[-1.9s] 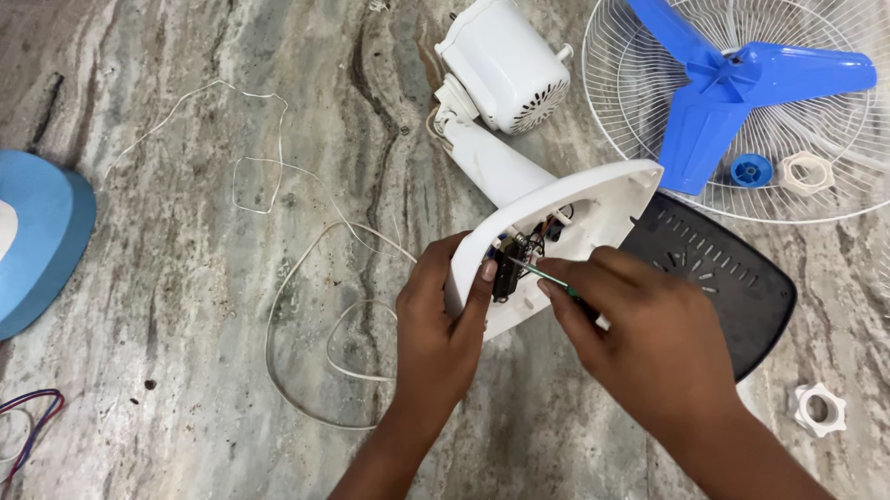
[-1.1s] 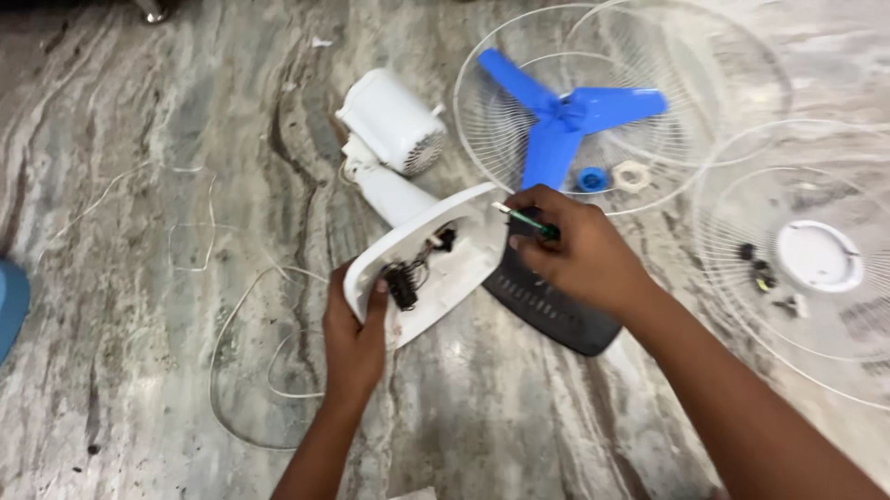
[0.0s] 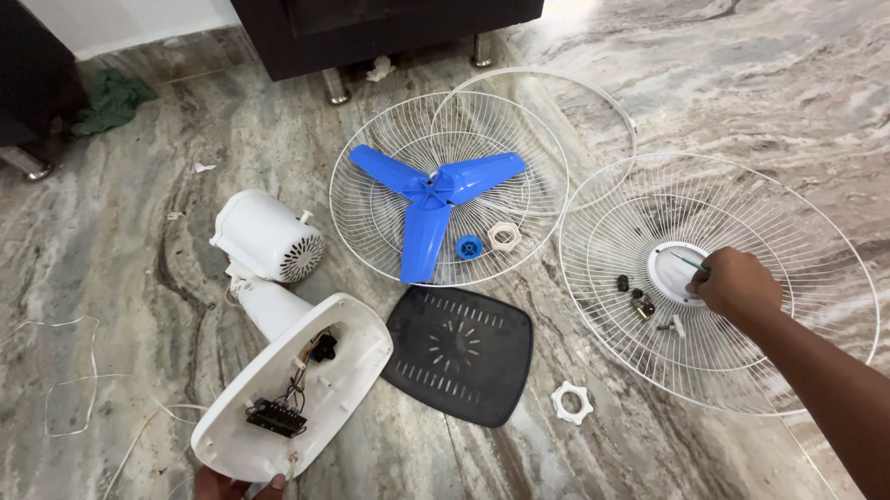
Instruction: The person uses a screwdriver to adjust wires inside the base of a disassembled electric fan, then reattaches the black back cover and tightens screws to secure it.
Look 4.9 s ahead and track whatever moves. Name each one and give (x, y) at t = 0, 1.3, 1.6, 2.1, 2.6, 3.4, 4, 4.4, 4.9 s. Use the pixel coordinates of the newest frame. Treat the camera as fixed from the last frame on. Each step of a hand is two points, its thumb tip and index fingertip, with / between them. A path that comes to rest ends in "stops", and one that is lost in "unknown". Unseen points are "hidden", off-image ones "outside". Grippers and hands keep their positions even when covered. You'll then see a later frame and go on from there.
white table fan body: (289, 364) (280, 365) (267, 356) (272, 360) (272, 346) (268, 358) (274, 371) (275, 374) (278, 379)
green screwdriver: (694, 264) (377, 402) (370, 435) (337, 481) outside outside (346, 482) (352, 460) (343, 466)
left hand: (267, 456)/(242, 424) (212, 468)/(234, 427) (211, 466)/(221, 426) (251, 486)/(229, 439) (255, 483)/(240, 448) (257, 477)/(238, 450) (265, 485)/(236, 461) (267, 490)/(231, 454) (268, 493)/(234, 455)
right hand: (687, 291)/(696, 287) (332, 441)/(338, 428) (326, 454)/(326, 440) (298, 487)/(294, 467) outside/(277, 486) outside/(290, 494) (305, 491)/(298, 468) (313, 484)/(327, 473) (317, 483)/(313, 461)

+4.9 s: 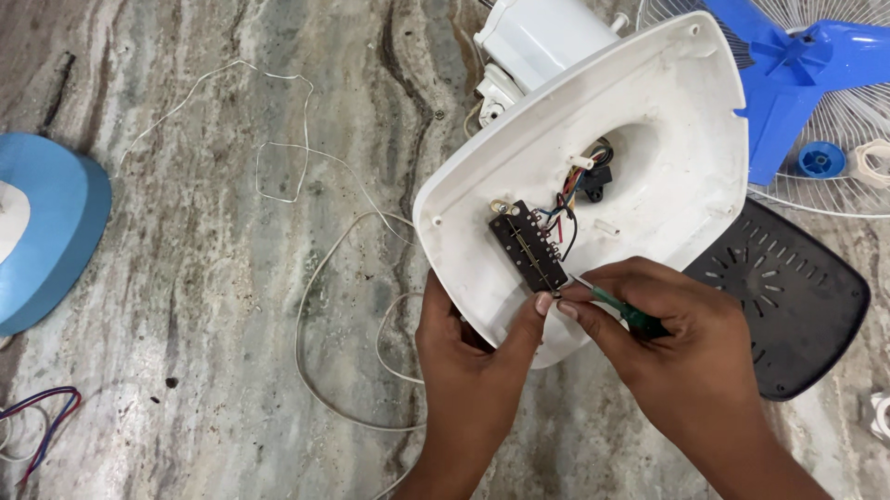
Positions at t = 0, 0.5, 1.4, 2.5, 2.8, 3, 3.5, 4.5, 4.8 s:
white table fan body: (581, 178) (579, 182) (588, 184) (589, 184) (580, 180) (543, 167) (528, 166) (536, 173) (538, 173)
green screwdriver: (620, 306) (620, 302) (621, 303) (624, 306) (624, 294) (616, 309) (591, 321) (579, 317) (552, 300)
left hand: (540, 300)/(495, 250) (539, 302)/(495, 255) (545, 305)/(503, 259) (547, 306)/(501, 259) (538, 296)/(490, 247) (503, 280)/(463, 246) (491, 273)/(450, 240) (499, 278)/(460, 244) (502, 281)/(460, 242)
right hand: (580, 312)/(576, 288) (577, 313)/(576, 292) (573, 313)/(583, 291) (569, 309)/(587, 290) (570, 318)/(596, 272) (591, 314)/(600, 273) (574, 328)/(581, 300) (573, 328)/(576, 302) (572, 329)/(573, 306)

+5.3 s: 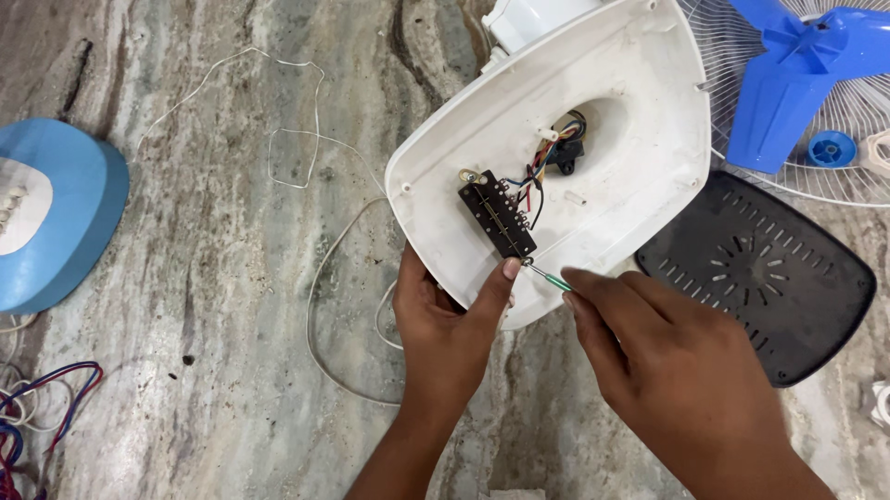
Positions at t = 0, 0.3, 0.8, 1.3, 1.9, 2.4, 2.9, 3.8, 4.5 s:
green screwdriver: (558, 282) (570, 293) (549, 279) (572, 294) (548, 281) (548, 283) (573, 302) (553, 289) (547, 284)
right hand: (578, 316)/(579, 286) (567, 317)/(572, 286) (569, 316)/(572, 295) (578, 319)/(581, 293) (570, 329)/(571, 300) (565, 313)/(571, 296) (561, 317)/(571, 287) (572, 302)/(553, 315) (563, 316)/(560, 284)

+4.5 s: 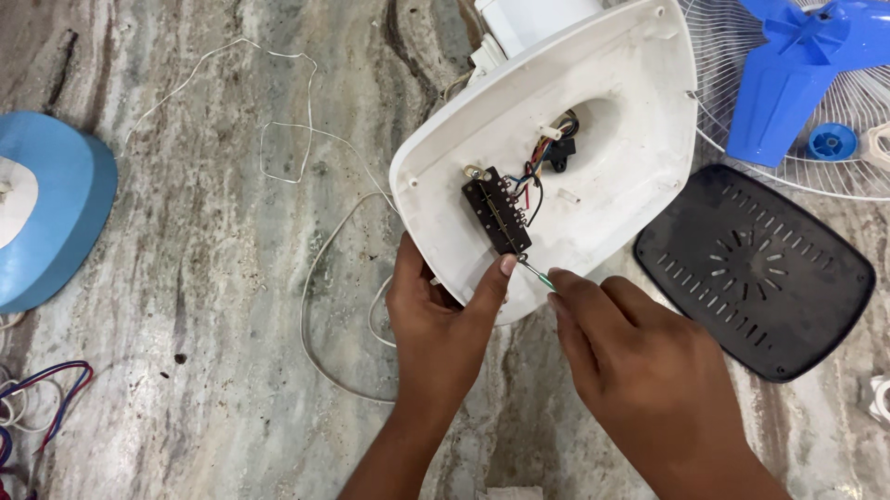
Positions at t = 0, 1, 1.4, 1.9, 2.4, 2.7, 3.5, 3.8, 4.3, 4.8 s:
green screwdriver: (545, 281) (579, 304) (587, 303) (578, 304) (541, 276) stops
right hand: (561, 313)/(558, 281) (559, 318)/(561, 281) (574, 310)/(574, 281) (566, 312)/(568, 285) (569, 323)/(558, 278) (571, 325)/(555, 274) (554, 331)/(552, 287) (558, 323)/(554, 285) stops

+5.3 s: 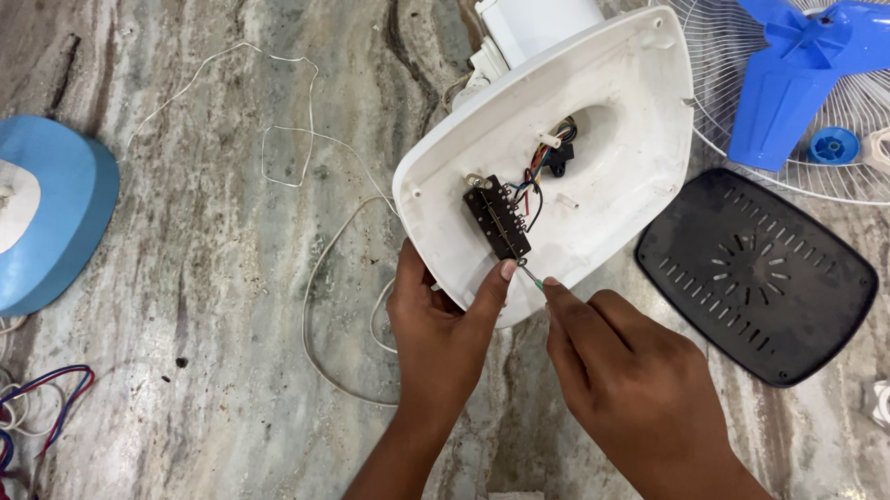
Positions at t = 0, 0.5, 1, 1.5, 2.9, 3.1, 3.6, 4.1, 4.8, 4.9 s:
white table fan body: (545, 150) (538, 150) (544, 152) (543, 153) (549, 159) (551, 166) (544, 168) (548, 173) (547, 167) (548, 175)
green screwdriver: (538, 282) (536, 280) (538, 284) (540, 284) (543, 284) (550, 297) (569, 315) (537, 298) (532, 289) (550, 313)
left hand: (507, 266)/(466, 229) (504, 265)/(462, 223) (509, 268)/(468, 229) (509, 269)/(469, 227) (487, 261)/(465, 234) (489, 264)/(470, 246) (481, 256)/(463, 244) (491, 262)/(473, 260) (483, 256)/(465, 254) (490, 261)/(469, 257)
right hand: (557, 327)/(553, 289) (563, 329)/(549, 283) (561, 337)/(551, 290) (555, 327)/(552, 292) (561, 319)/(553, 283) (559, 303)/(543, 299) (551, 322)/(547, 295) (555, 306)/(526, 314) (545, 321)/(541, 286) (542, 317)/(539, 292)

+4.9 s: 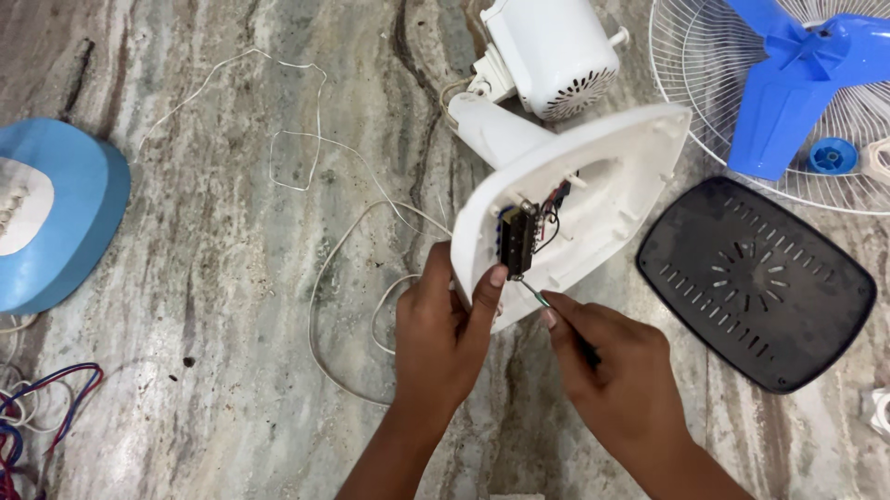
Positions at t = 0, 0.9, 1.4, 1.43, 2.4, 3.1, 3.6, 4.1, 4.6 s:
white table fan body: (560, 181) (563, 177) (568, 175) (568, 175) (595, 175) (617, 175) (751, 342) hidden hidden
green screwdriver: (559, 318) (542, 292) (566, 313) (566, 313) (539, 299) (539, 298) (667, 277) (736, 273) (711, 286)
left hand: (501, 266)/(479, 261) (497, 261)/(480, 255) (505, 266)/(484, 262) (506, 266)/(485, 263) (496, 266)/(480, 259) (502, 268)/(483, 259) (504, 315)/(412, 265) (619, 479)/(530, 403) (625, 456)/(566, 378)
right hand: (552, 322)/(549, 297) (561, 319)/(553, 284) (555, 315)/(546, 300) (556, 315)/(545, 303) (545, 322)/(548, 300) (554, 302)/(530, 321) (665, 254)/(642, 271) (758, 268)/(722, 270) (710, 261)/(679, 256)

